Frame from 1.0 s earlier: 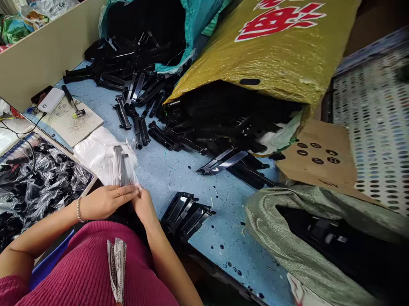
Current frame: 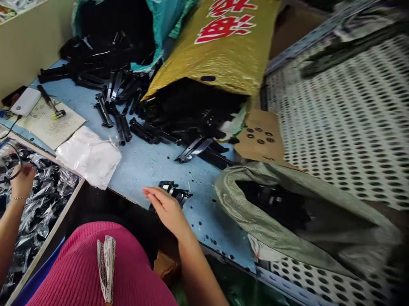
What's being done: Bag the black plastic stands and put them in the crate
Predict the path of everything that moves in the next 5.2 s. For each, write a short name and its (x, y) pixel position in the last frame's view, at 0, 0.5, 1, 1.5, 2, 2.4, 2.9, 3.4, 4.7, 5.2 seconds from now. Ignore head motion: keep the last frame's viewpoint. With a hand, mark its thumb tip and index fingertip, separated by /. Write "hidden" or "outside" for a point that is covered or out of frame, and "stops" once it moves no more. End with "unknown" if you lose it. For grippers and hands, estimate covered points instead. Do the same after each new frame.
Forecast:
black plastic stand: (166, 189) (147, 182) (132, 160) (132, 151) (113, 155) (139, 150) (129, 158) (123, 158) (108, 164) (38, 209)
clear plastic bag: hidden (104, 159) (107, 158) (107, 161) (98, 159) (105, 156) (105, 160) (103, 161) (107, 161) (41, 209)
left hand: (37, 168)/(36, 170) (100, 166)/(96, 160) (111, 180)/(112, 181) (107, 180)/(108, 179) (101, 171)/(98, 159) (107, 172)/(104, 170) (105, 168)/(104, 171) (95, 164)/(100, 165) (109, 191)/(123, 181) (51, 210)/(60, 195)
right hand: (149, 195)/(140, 189) (155, 183)/(148, 177) (130, 171)/(125, 174) (127, 159)/(125, 161) (114, 163)/(110, 166) (135, 161)/(131, 161) (127, 168)/(123, 170) (121, 166)/(117, 168) (111, 183)/(111, 178) (115, 166)/(115, 169)

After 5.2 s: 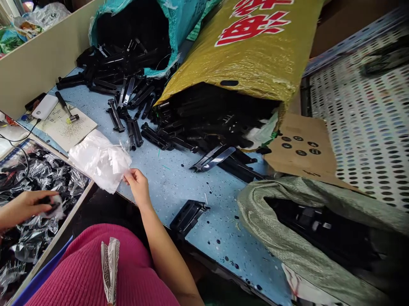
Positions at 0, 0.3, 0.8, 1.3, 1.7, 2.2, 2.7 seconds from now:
black plastic stand: (189, 218) (189, 218) (189, 218) (189, 218) (181, 218) (169, 204) (162, 187)
clear plastic bag: (114, 165) (114, 165) (118, 162) (127, 167) (133, 176) (139, 176) (156, 179)
right hand: (124, 171)/(124, 173) (124, 168)/(124, 170) (120, 174)/(128, 181) (164, 189)/(157, 184) (194, 216)/(181, 209) (168, 213)/(161, 216) (156, 197)/(149, 198)

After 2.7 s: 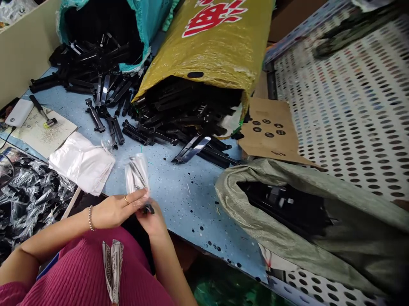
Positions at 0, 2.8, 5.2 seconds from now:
black plastic stand: (192, 149) (185, 147) (176, 181)
left hand: (127, 204)/(147, 193) (86, 196)/(88, 199) (153, 264)/(160, 260)
right hand: (139, 195)/(133, 196) (175, 156)/(177, 156) unknown

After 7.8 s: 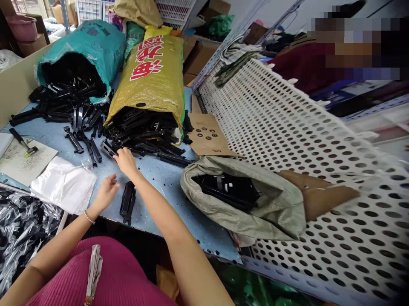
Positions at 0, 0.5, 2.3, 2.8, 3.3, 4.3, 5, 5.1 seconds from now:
black plastic stand: (111, 151) (118, 188) (117, 198) (113, 183) (137, 201) stops
black plastic stand: hidden hidden hidden (128, 153) (139, 155) hidden (128, 198) (128, 198)
black plastic stand: (174, 160) (174, 160) (174, 160) (174, 160) (174, 160) (174, 160) (127, 175) (127, 180)
left hand: (120, 183)/(116, 174) (125, 183)/(123, 184) (115, 184)/(109, 177) (119, 187)/(107, 169) (122, 190)/(121, 179) unknown
right hand: (115, 156)/(115, 156) (127, 168)/(126, 176) (114, 199)/(120, 216) (112, 201)/(114, 218) (148, 149)/(142, 152) (132, 177)/(129, 177) (143, 173)/(137, 168) (142, 170)/(138, 169)

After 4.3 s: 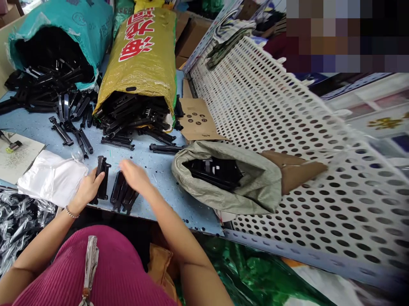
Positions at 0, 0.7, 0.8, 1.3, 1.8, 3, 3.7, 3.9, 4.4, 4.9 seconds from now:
black plastic stand: (164, 149) (119, 165) (119, 170) (105, 172) (108, 185) stops
black plastic stand: (160, 135) (160, 135) (160, 135) (160, 135) (154, 139) (95, 181) (98, 181) (92, 180) (70, 178) (67, 180)
right hand: (125, 166)/(121, 167) (135, 162)/(129, 157) (134, 159)/(130, 158) (105, 184)/(110, 189) (154, 142)/(156, 144) (106, 199)/(109, 207) (103, 198)/(104, 186) (100, 198)/(102, 187) (86, 188)/(82, 185) (83, 186)/(79, 185)

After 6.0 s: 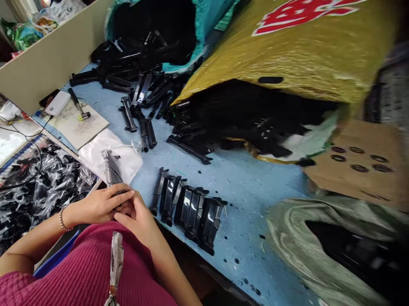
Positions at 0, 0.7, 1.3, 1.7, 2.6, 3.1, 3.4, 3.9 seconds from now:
black plastic stand: (164, 195) (164, 195) (152, 186) (138, 169) (129, 179) hidden hidden hidden
right hand: (116, 207)/(118, 189) (132, 205)/(127, 199) (157, 194)/(155, 189) (133, 176)/(128, 176) (129, 185)/(121, 189) (146, 204)/(141, 196) (182, 210)/(188, 203) (176, 211)/(179, 197)

